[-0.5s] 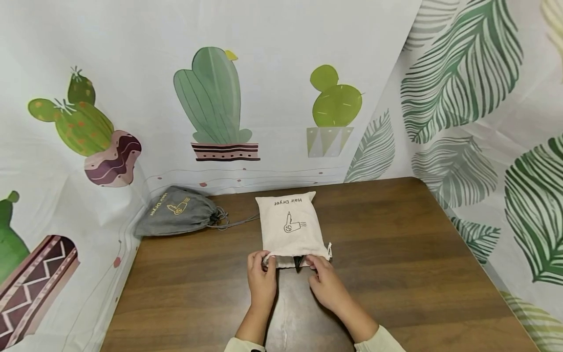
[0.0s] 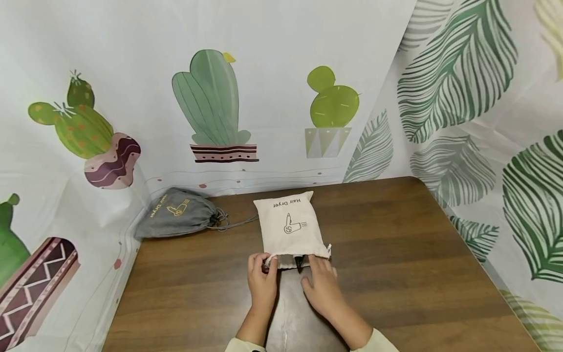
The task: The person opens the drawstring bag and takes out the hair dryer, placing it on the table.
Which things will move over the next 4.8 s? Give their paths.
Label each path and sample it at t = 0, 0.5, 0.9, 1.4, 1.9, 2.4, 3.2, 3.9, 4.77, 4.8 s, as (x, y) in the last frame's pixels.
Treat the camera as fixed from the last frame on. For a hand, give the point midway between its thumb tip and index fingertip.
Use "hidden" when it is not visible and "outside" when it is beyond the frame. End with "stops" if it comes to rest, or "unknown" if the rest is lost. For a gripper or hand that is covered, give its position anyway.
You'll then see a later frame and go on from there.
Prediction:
beige drawstring bag: (291, 228) (291, 229) (291, 230) (290, 233) (290, 237) (289, 245) (285, 253) stops
left hand: (276, 258) (280, 264) (283, 268) (293, 276) (278, 266) (240, 257) (240, 258) (241, 259) (235, 260) (235, 260)
right hand: (310, 265) (307, 259) (303, 255) (308, 254) (315, 247) (323, 244) (318, 248) stops

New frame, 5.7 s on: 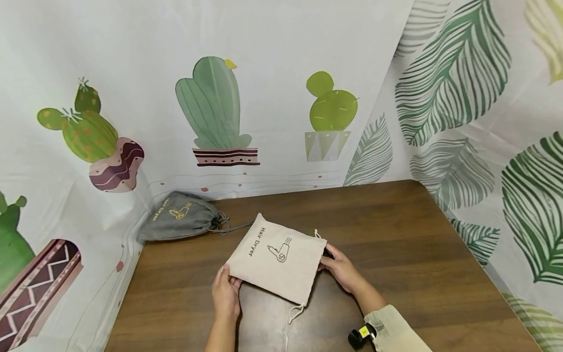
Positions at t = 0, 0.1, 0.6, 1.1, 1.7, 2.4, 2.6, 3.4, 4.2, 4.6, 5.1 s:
beige drawstring bag: (277, 259) (278, 260) (278, 260) (278, 262) (276, 262) (274, 262) (274, 263) (268, 262) (265, 262) stops
white hair dryer with black cord: (325, 253) (327, 253) (327, 254) (324, 255) (325, 255) (324, 255) (322, 255) (319, 255) (316, 256) stops
left hand: (230, 263) (232, 262) (237, 261) (238, 262) (236, 262) (231, 263) (230, 264) (224, 263) (221, 264) stops

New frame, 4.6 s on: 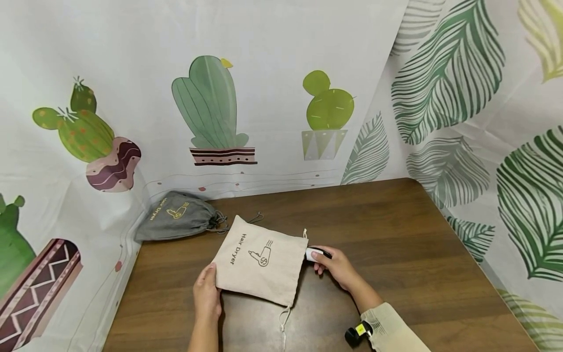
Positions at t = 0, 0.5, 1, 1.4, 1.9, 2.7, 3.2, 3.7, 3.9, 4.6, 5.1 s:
right hand: (313, 253) (313, 253) (312, 252) (313, 252) (316, 249) (320, 245) (322, 245) (325, 244) stops

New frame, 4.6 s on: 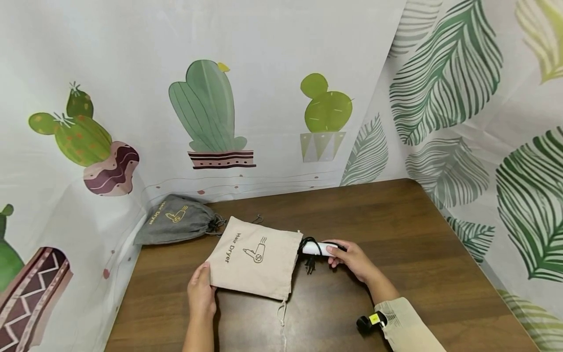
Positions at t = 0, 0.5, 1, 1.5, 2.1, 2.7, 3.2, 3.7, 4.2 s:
white hair dryer with black cord: (306, 248) (305, 249) (303, 249) (302, 249) (300, 251) (300, 252) (298, 254) (297, 259) (296, 260)
left hand: (211, 262) (210, 263) (209, 264) (207, 265) (205, 266) (203, 265) stops

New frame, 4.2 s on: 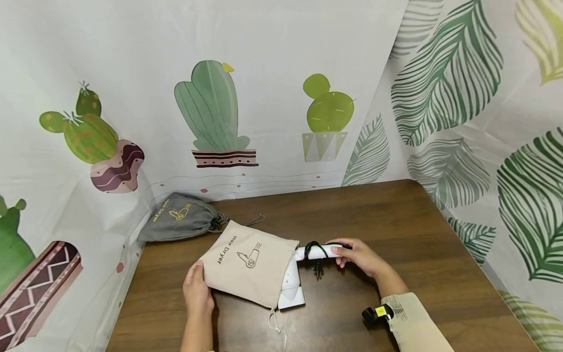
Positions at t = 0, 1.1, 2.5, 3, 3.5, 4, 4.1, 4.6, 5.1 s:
beige drawstring bag: (248, 262) (247, 262) (238, 265) (236, 266) (233, 270) (225, 273) (225, 274) (219, 275) (212, 278)
white hair dryer with black cord: (297, 258) (296, 262) (297, 258) (297, 256) (300, 254) (302, 248) (302, 245) (307, 235) (315, 223)
left hand: (204, 259) (203, 255) (195, 268) (192, 270) (188, 275) (180, 281) (179, 282) (171, 285) (164, 289)
right hand: (332, 249) (331, 252) (337, 249) (338, 248) (340, 247) (343, 243) (344, 242) (349, 237) (356, 233)

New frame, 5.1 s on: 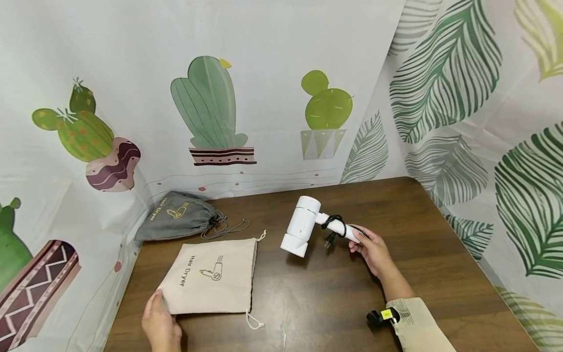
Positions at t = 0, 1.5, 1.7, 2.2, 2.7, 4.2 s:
beige drawstring bag: (210, 277) (199, 280) (195, 281) (190, 284) (188, 284) (171, 293)
white hair dryer with black cord: (313, 221) (345, 195) (348, 193) (357, 191) (362, 192) (364, 194)
left hand: (162, 288) (147, 296) (142, 299) (135, 304) (134, 303) (117, 316)
right hand: (355, 230) (378, 219) (381, 217) (386, 216) stops

